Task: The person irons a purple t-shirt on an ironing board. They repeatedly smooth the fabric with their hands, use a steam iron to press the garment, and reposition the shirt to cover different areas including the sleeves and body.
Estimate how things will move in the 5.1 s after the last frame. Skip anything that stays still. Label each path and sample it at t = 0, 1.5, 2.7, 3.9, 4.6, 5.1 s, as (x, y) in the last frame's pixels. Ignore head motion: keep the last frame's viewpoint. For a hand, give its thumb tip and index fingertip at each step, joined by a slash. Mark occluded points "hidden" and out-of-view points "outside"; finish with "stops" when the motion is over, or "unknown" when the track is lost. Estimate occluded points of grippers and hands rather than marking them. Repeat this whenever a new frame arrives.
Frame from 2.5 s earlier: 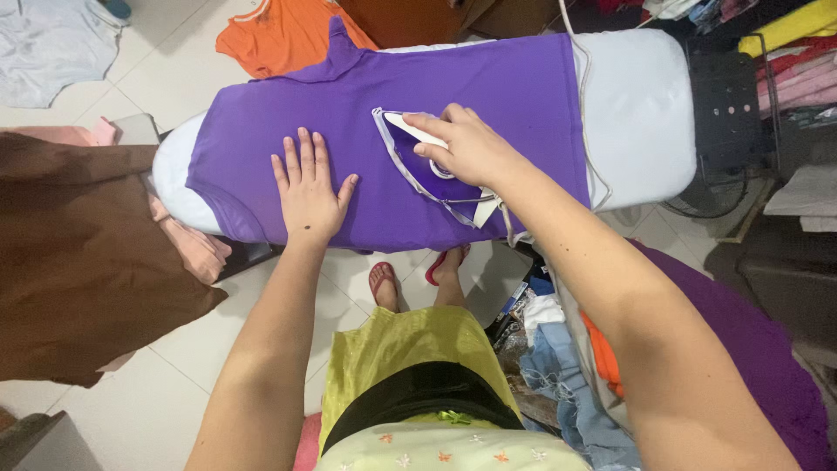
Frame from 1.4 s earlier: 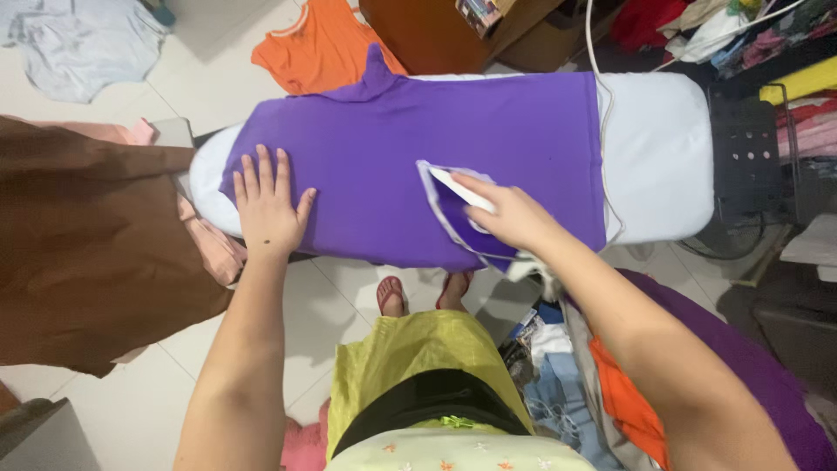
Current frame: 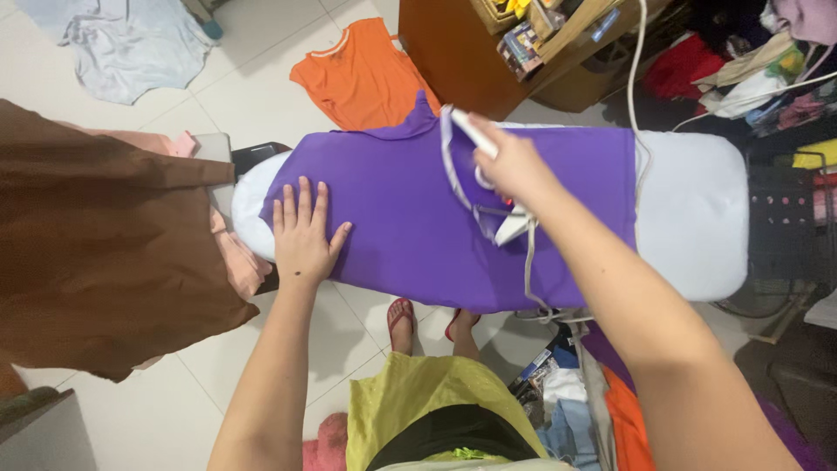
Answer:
purple t-shirt: (445, 216) (445, 216) (445, 216) (445, 216) (441, 234) (438, 235)
purple and white steam iron: (484, 177) (539, 285) (634, 261) (794, 228) (813, 237) (813, 237)
left hand: (349, 224)/(320, 184) (350, 219)/(322, 181) (426, 213)/(390, 174) (416, 214)/(380, 179) (278, 215)/(253, 198) (291, 188)/(290, 189)
right hand: (478, 155)/(470, 116) (534, 284)/(534, 241) (641, 248)/(648, 213) (804, 211)/(806, 211) (722, 215)/(743, 190) (590, 188)/(604, 186)

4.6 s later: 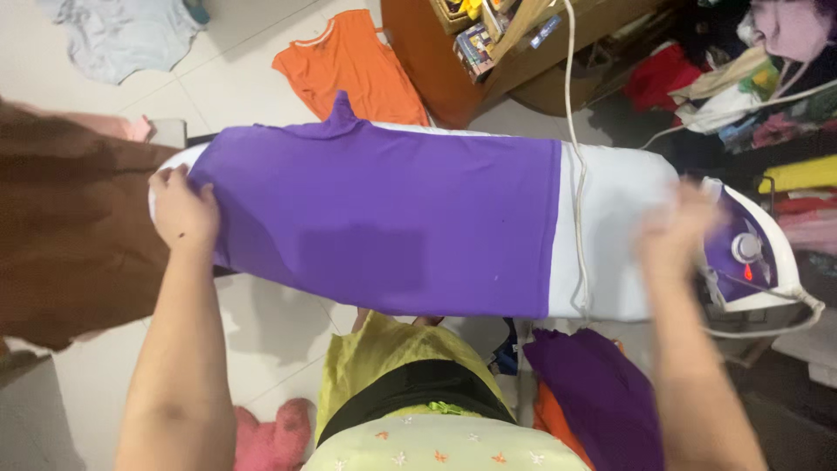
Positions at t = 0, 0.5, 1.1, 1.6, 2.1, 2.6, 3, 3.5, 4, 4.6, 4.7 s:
purple t-shirt: (379, 220) (369, 219) (367, 185) (363, 212) (362, 213) (365, 203) (347, 207) (347, 207) (367, 197) (381, 181) (389, 187)
purple and white steam iron: (748, 249) (748, 249) (748, 249) (748, 249) (748, 249) (748, 249) (719, 210) (709, 207) (406, 253) (257, 210) (239, 209)
left hand: (209, 188)/(185, 170) (214, 161)/(218, 163) (192, 50)/(175, 35) (182, 193)/(157, 188) (190, 203)/(161, 212) (239, 190)/(205, 174) (382, 224)/(358, 193) (270, 242)/(223, 225) (206, 179)/(183, 177) (209, 229)/(186, 212) (196, 236)/(177, 219)
right hand: (651, 216)/(670, 192) (525, 182)/(541, 182) (527, 95)/(551, 84) (542, 244)/(560, 239) (519, 272)/(543, 271) (701, 235)/(715, 234) (731, 203)/(759, 201) (723, 207)/(742, 200) (403, 254)/(401, 210) (254, 216)/(235, 179) (233, 212)/(216, 175)

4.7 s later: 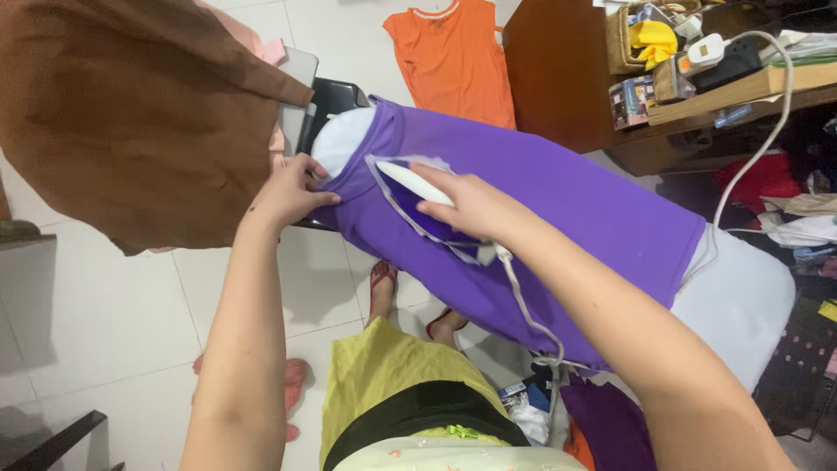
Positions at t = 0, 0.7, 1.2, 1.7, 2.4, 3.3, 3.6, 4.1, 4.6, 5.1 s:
purple t-shirt: (530, 216) (505, 221) (505, 221) (505, 221) (505, 221) (488, 265) (500, 252) (508, 224) stops
purple and white steam iron: (425, 205) (532, 303) (549, 221) (617, 306) (565, 337) (636, 347) (634, 349) (655, 268) (697, 281) (671, 298)
left hand: (337, 204)/(319, 179) (454, 188)/(457, 155) (482, 209)/(482, 166) (490, 222)/(480, 165) (553, 218)/(569, 198) (659, 238)/(663, 238) (674, 232)/(677, 235) (638, 177)/(645, 171) (596, 226)/(620, 191) (510, 229)/(512, 181)
right hand: (418, 206)/(409, 161) (530, 313)/(543, 268) (544, 210)/(567, 167) (631, 303)/(666, 274) (559, 359)/(562, 313) (632, 358)/(654, 330) (627, 366)/(638, 327) (648, 260)/(668, 226) (709, 275)/(735, 244) (667, 296)/(682, 252)

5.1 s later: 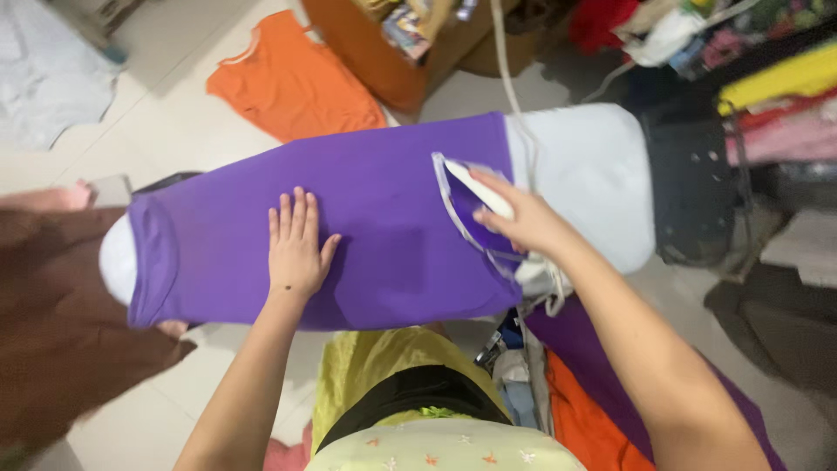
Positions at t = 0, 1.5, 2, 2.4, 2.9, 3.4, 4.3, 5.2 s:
purple t-shirt: (343, 225) (343, 225) (343, 225) (343, 225) (343, 225) (343, 225) (343, 225) (334, 254)
purple and white steam iron: (487, 216) (363, 265) (347, 251) (317, 224) (478, 226) (616, 213) (704, 189) (709, 208)
left hand: (337, 235)/(307, 195) (271, 261)/(229, 233) (244, 272)/(196, 250) (241, 264)/(187, 242) (337, 249)/(300, 212) (346, 247)/(310, 210) (289, 275)/(269, 261) (182, 252)/(164, 254)
right hand: (476, 219)/(470, 171) (358, 274)/(331, 233) (339, 253)/(317, 216) (309, 215)/(285, 171) (480, 218)/(488, 167) (620, 198)/(641, 159) (720, 177)/(725, 168) (469, 190)/(483, 160)

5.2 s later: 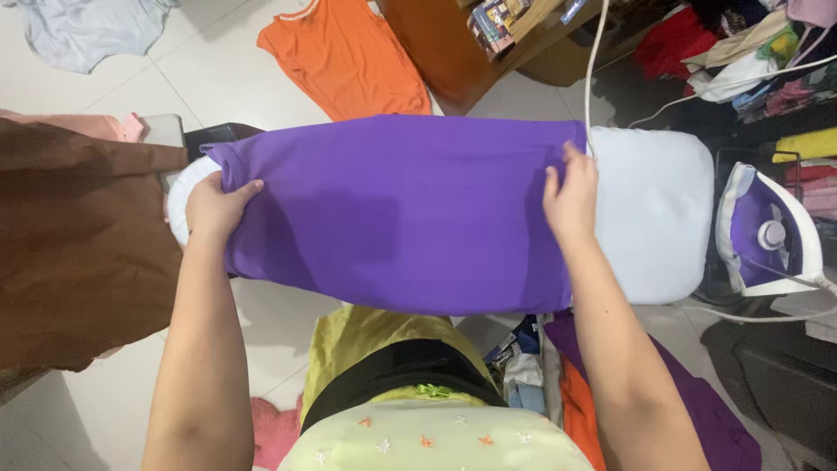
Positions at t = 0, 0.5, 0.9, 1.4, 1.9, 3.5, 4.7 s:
purple t-shirt: (399, 213) (402, 215) (420, 193) (412, 199) (416, 203) (258, 155) (513, 330)
left hand: (260, 185)/(238, 184) (255, 167)/(252, 154) (269, 94)/(257, 88) (350, 216)/(330, 209) (366, 295)/(368, 291) (42, 70)/(24, 68) (290, 278)/(280, 258)
right hand: (549, 171)/(568, 144) (562, 172)/(581, 175) (584, 110)/(603, 110) (570, 219)/(604, 199) (581, 271)/(590, 274) (363, 255)/(357, 235) (761, 313)/(766, 284)

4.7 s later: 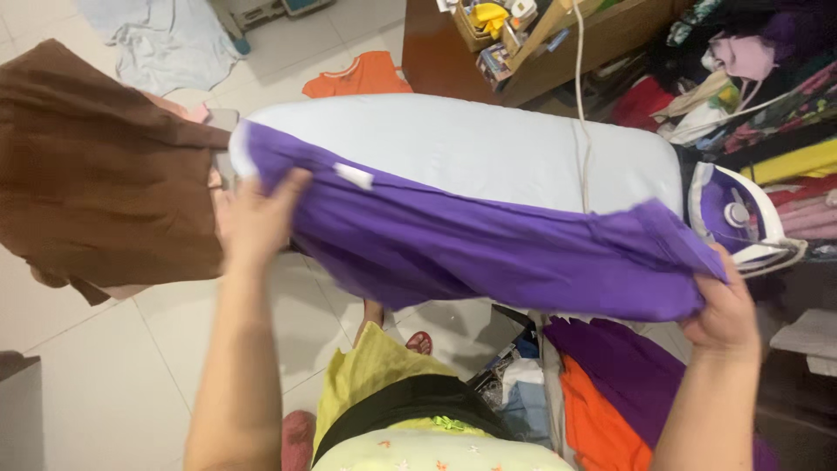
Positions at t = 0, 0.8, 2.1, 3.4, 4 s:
purple t-shirt: (477, 249) (496, 260) (430, 189) (419, 180) (414, 207)
left hand: (301, 172)/(296, 165) (339, 192)/(340, 186) (292, 134)/(279, 131) (285, 91)/(293, 54) (226, 137)/(207, 130)
right hand: (691, 274)/(691, 249) (681, 281)/(684, 273) (492, 162)/(494, 155) (498, 117)/(503, 115) (581, 177)/(587, 168)

